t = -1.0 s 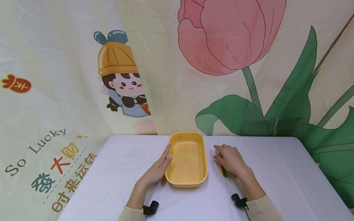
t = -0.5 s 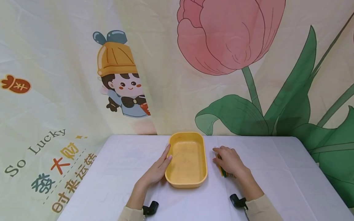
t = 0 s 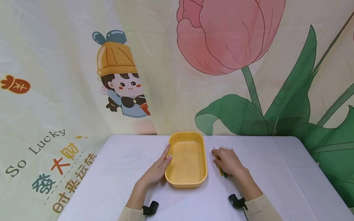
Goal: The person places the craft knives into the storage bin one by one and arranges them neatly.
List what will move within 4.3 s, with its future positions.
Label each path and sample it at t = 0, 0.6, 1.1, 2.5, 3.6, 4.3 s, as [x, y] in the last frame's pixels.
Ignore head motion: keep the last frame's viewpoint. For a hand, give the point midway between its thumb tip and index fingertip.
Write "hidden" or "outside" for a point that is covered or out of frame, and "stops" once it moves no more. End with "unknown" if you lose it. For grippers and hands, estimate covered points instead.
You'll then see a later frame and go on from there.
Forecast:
gold craft knife: [220, 166] [218, 166] [216, 162] [199, 150] [186, 153] [182, 157]
right hand: [203, 155] [202, 156] [201, 152] [187, 141] [173, 147] [170, 150]

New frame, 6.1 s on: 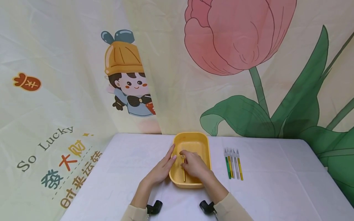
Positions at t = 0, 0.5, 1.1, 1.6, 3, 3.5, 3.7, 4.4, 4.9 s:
right hand: [171, 158] [171, 160] [171, 161] [171, 161] [178, 151] [188, 146] [190, 145] [199, 141] [205, 141]

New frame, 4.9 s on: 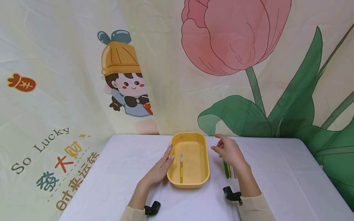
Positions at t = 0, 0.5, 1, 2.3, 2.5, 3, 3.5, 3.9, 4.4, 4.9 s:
green craft knife: [226, 165] [226, 165] [226, 165] [226, 165] [224, 165] [222, 165] [222, 166] [221, 165] [219, 162] [217, 156]
right hand: [203, 141] [209, 141] [211, 145] [210, 155] [209, 157] [207, 158] [206, 158] [206, 157] [204, 153] [203, 147]

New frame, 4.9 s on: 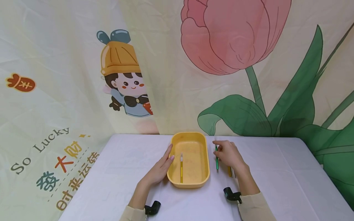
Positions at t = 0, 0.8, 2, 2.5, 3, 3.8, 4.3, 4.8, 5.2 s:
green craft knife: [217, 156] [212, 150] [202, 150] [196, 152] [193, 153] [187, 157] [185, 159] [184, 162] [185, 166]
right hand: [203, 146] [199, 142] [189, 143] [183, 144] [180, 146] [174, 149] [173, 151] [171, 153] [172, 157]

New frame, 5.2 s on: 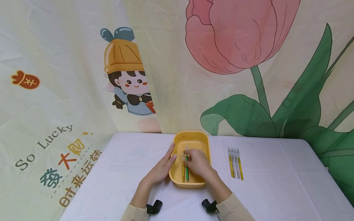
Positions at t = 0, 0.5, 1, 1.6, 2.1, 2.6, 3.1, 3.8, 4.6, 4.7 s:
right hand: [174, 156] [174, 159] [173, 162] [174, 163] [174, 162] [174, 159] [176, 155] [182, 148] [193, 144] [194, 143]

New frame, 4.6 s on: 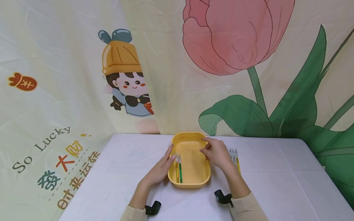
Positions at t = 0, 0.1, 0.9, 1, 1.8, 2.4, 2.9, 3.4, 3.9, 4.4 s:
right hand: [191, 144] [192, 144] [200, 142] [201, 142] [206, 143] [210, 144] [213, 147] [214, 149] [214, 151] [213, 153]

